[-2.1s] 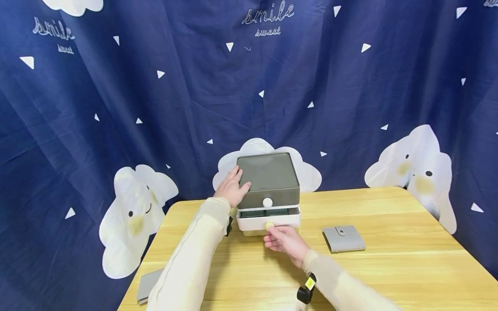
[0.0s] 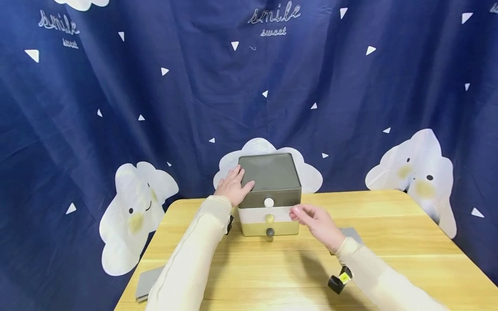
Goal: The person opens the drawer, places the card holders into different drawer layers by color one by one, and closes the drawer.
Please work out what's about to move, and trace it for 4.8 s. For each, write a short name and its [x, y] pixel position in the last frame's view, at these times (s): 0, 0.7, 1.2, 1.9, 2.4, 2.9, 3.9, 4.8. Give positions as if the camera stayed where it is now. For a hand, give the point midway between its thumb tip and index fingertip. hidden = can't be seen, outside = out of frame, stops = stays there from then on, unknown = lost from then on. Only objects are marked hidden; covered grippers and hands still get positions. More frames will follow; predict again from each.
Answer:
yellow drawer with gray knob: [270, 229] [270, 229] [270, 229] [270, 229] [270, 229] [270, 229] [270, 229] [289, 229]
right hand: [291, 211] [279, 177] [277, 173] unknown

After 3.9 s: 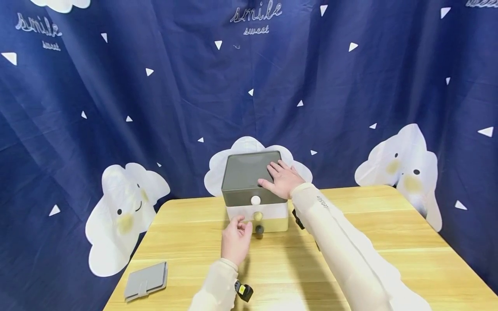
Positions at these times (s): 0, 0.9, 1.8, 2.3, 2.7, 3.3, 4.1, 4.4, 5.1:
yellow drawer with gray knob: [261, 225] [260, 225] [260, 225] [260, 224] [260, 224] [260, 224] [260, 229] [261, 231] [262, 236]
left hand: [246, 221] [257, 234] [259, 235] [260, 235] [262, 231] [262, 232] [263, 239] [263, 243] [265, 256]

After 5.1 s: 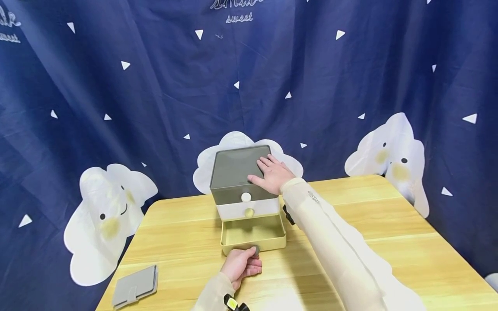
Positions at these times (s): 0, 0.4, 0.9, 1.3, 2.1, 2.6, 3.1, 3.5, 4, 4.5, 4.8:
left hand: [257, 254] [259, 262] [259, 270] [259, 273] [246, 273] [231, 265] [209, 249] [184, 249] [159, 256] [149, 262] [144, 268]

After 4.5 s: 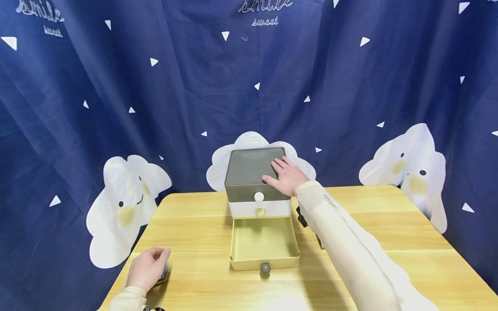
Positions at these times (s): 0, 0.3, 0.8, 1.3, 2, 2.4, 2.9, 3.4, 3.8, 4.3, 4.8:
gray card holder: [161, 276] [161, 276] [158, 269] [164, 268] [181, 265] [180, 265] [181, 266] [180, 268] [178, 270] [184, 273] [187, 273]
left hand: [164, 252] [158, 257] [152, 265] [159, 262] [179, 259] [183, 257] [185, 260] [184, 263] [178, 263] [181, 266] [183, 267]

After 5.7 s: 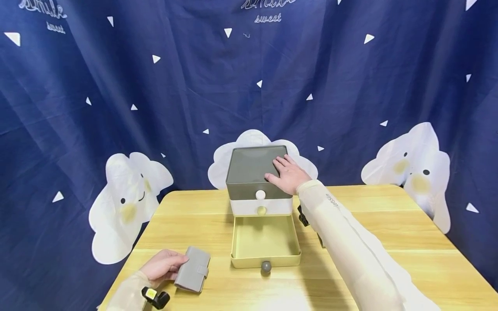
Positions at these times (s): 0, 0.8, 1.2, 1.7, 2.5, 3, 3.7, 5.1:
gray card holder: [192, 270] [198, 250] [206, 244] [219, 241] [244, 238] [254, 238] [270, 237] [277, 231]
left hand: [187, 263] [188, 246] [195, 240] [208, 238] [234, 233] [245, 234] [261, 233] [266, 227]

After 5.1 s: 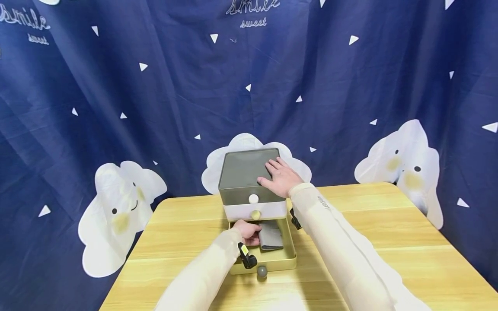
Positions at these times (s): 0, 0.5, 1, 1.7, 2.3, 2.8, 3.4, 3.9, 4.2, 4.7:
left hand: [260, 231] [262, 231] [264, 230] [263, 229] [261, 232] [259, 232] [253, 229] [241, 219] [238, 213] [230, 189]

